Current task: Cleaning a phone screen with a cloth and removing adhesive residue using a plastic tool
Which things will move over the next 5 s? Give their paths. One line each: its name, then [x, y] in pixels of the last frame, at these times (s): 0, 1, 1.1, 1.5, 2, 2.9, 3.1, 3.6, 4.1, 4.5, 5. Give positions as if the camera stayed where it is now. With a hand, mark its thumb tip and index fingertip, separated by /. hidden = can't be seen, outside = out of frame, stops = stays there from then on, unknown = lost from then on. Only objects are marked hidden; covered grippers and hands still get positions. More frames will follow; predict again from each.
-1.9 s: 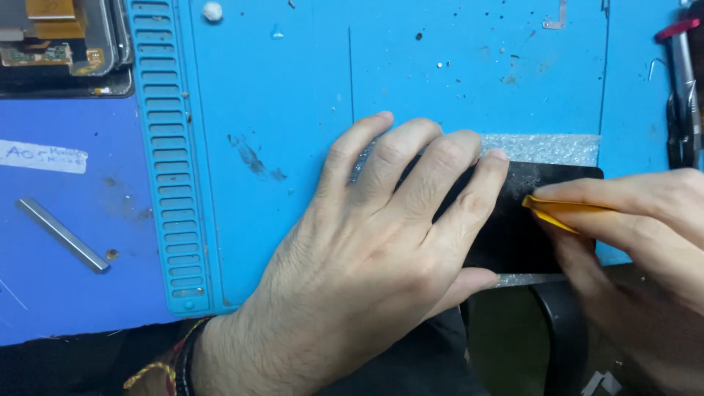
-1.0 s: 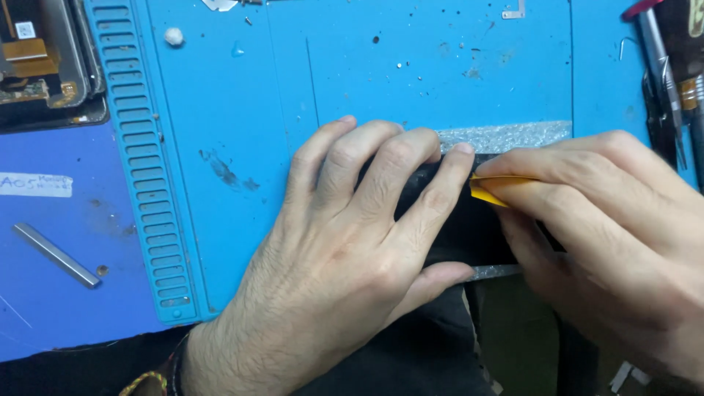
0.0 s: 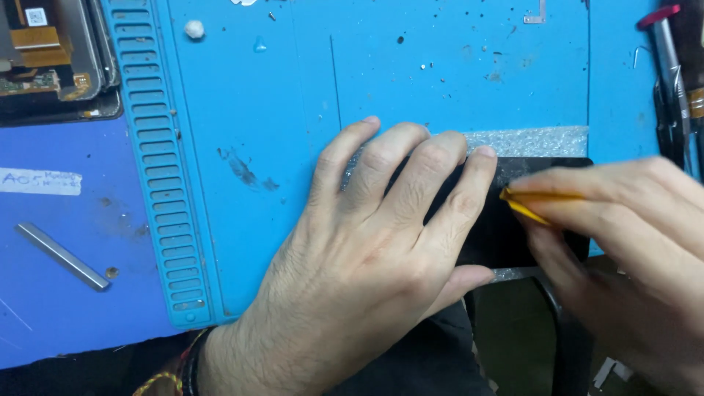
folded yellow plastic card: [529, 204] [538, 210] [528, 186] [541, 208] [533, 205] [526, 191] [535, 210] [555, 190] [538, 195] [541, 204] [525, 199]
right hand: [521, 215]/[520, 201] [534, 232]/[531, 206] [521, 190]/[518, 182] [535, 216]/[532, 203] [533, 221]/[522, 196] [522, 200]/[519, 187] [536, 227]/[528, 202] [568, 223]/[553, 184] [540, 221]/[515, 190] [553, 224]/[527, 192] [525, 195]/[509, 188]

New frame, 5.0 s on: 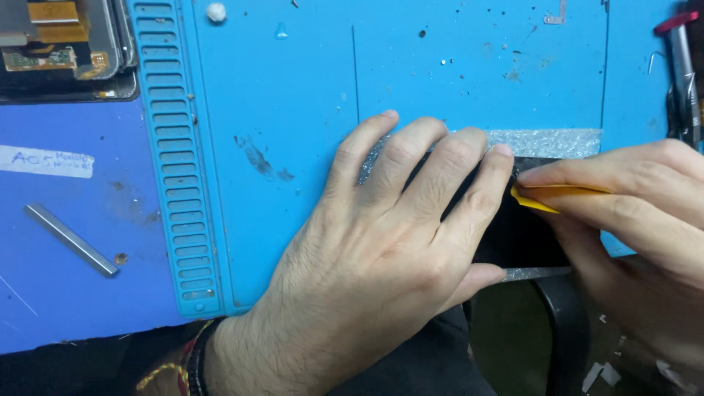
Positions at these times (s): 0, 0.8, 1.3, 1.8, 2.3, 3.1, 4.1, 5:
left hand: [501, 280]/[490, 147] [510, 277]/[490, 147] [501, 281]/[493, 148] [499, 281]/[490, 145] [507, 281]/[483, 143] [511, 264]/[481, 140] [507, 264]/[481, 135] [513, 270]/[487, 142]
right hand: [541, 194]/[526, 186] [543, 205]/[531, 191] [539, 195]/[529, 187] [547, 200]/[533, 181] [538, 193]/[521, 177] [547, 209]/[531, 182] [541, 200]/[529, 184] [544, 209]/[531, 190]

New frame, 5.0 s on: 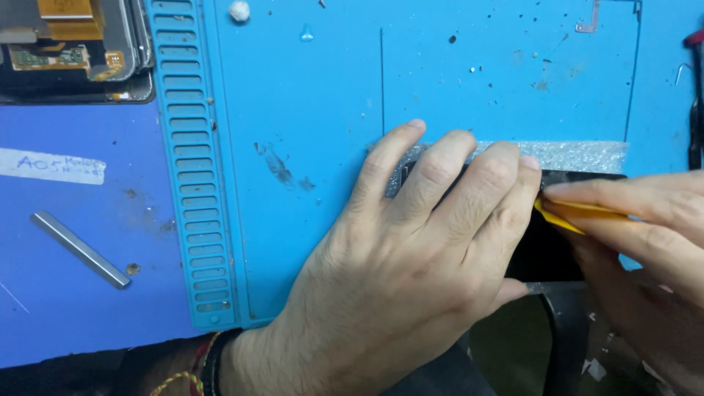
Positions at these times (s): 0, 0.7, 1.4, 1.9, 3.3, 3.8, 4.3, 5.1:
folded yellow plastic card: [565, 213] [566, 207] [572, 224] [567, 207] [621, 222] [583, 209] [578, 222] [581, 213]
left hand: [541, 292]/[526, 162] [534, 287]/[526, 155] [534, 295]/[525, 161] [528, 297]/[540, 154] [516, 305]/[539, 168] [520, 313]/[529, 169] [519, 302]/[531, 169] [525, 305]/[526, 173]
right hand: [572, 227]/[559, 207] [561, 207]/[553, 194] [578, 242]/[565, 209] [566, 214]/[552, 197] [629, 257]/[609, 210] [599, 235]/[590, 206] [594, 233]/[572, 204] [583, 219]/[568, 200]

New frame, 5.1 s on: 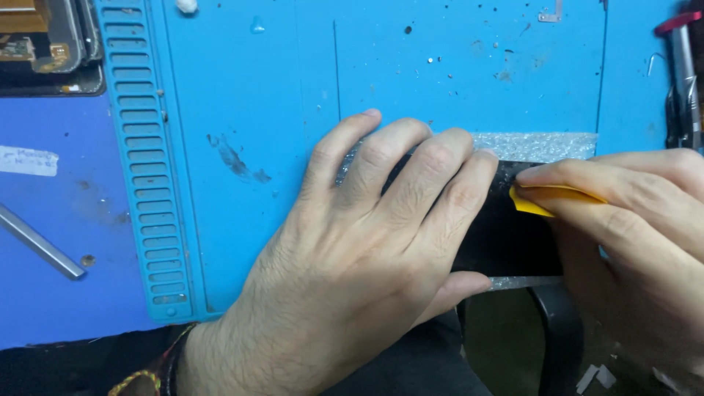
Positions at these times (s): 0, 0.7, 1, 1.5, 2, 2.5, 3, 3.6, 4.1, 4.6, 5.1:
folded yellow plastic card: [539, 199] [552, 200] [541, 199] [557, 204] [552, 205] [549, 208] [541, 201] [545, 207] [553, 214] [549, 208] [539, 209]
right hand: [542, 205]/[526, 187] [561, 214]/[544, 188] [540, 206]/[531, 187] [564, 212]/[545, 189] [562, 220]/[541, 192] [555, 214]/[537, 194] [538, 213]/[526, 190] [555, 203]/[534, 195] [570, 226]/[543, 204] [565, 209]/[541, 197] [543, 205]/[527, 195]

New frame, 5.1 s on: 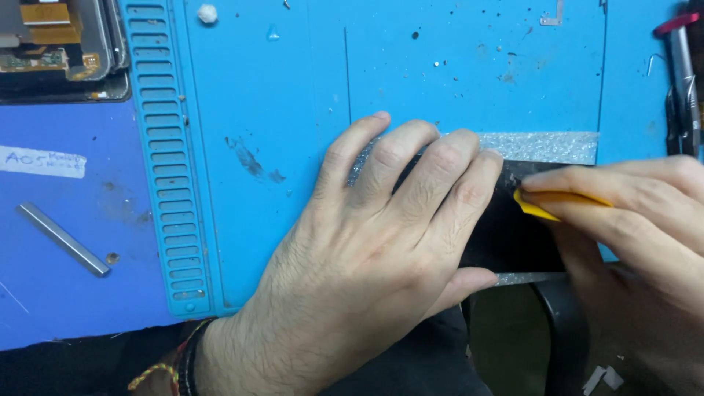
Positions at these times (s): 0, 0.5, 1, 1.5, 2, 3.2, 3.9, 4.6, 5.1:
folded yellow plastic card: [543, 204] [544, 200] [545, 202] [548, 194] [551, 193] [561, 203] [547, 195] [562, 203] [553, 200]
left hand: [489, 284]/[481, 157] [493, 287]/[481, 153] [493, 285]/[486, 153] [494, 291]/[497, 154] [493, 292]/[502, 150] [490, 292]/[494, 154] [490, 292]/[495, 154] [494, 293]/[488, 151] [495, 289]/[489, 155]
right hand: [547, 200]/[531, 191] [551, 199]/[533, 187] [546, 211]/[531, 192] [552, 202]/[542, 183] [557, 191]/[540, 185] [562, 218]/[547, 192] [554, 207]/[535, 183] [568, 224]/[553, 186] [554, 218]/[542, 191]

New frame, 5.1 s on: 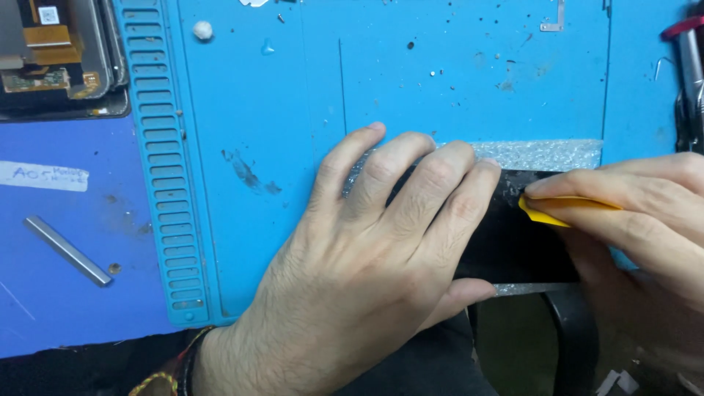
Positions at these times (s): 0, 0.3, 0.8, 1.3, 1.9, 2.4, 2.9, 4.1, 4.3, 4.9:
folded yellow plastic card: [549, 210] [552, 212] [563, 202] [541, 204] [541, 208] [537, 205] [528, 205] [538, 209] [542, 212] [535, 211]
right hand: [550, 228]/[538, 200] [563, 218]/[542, 198] [587, 235]/[550, 192] [553, 223]/[531, 193] [559, 219]/[533, 195] [544, 217]/[526, 194] [540, 222]/[516, 193] [543, 214]/[527, 196] [548, 230]/[531, 197] [540, 221]/[522, 196]

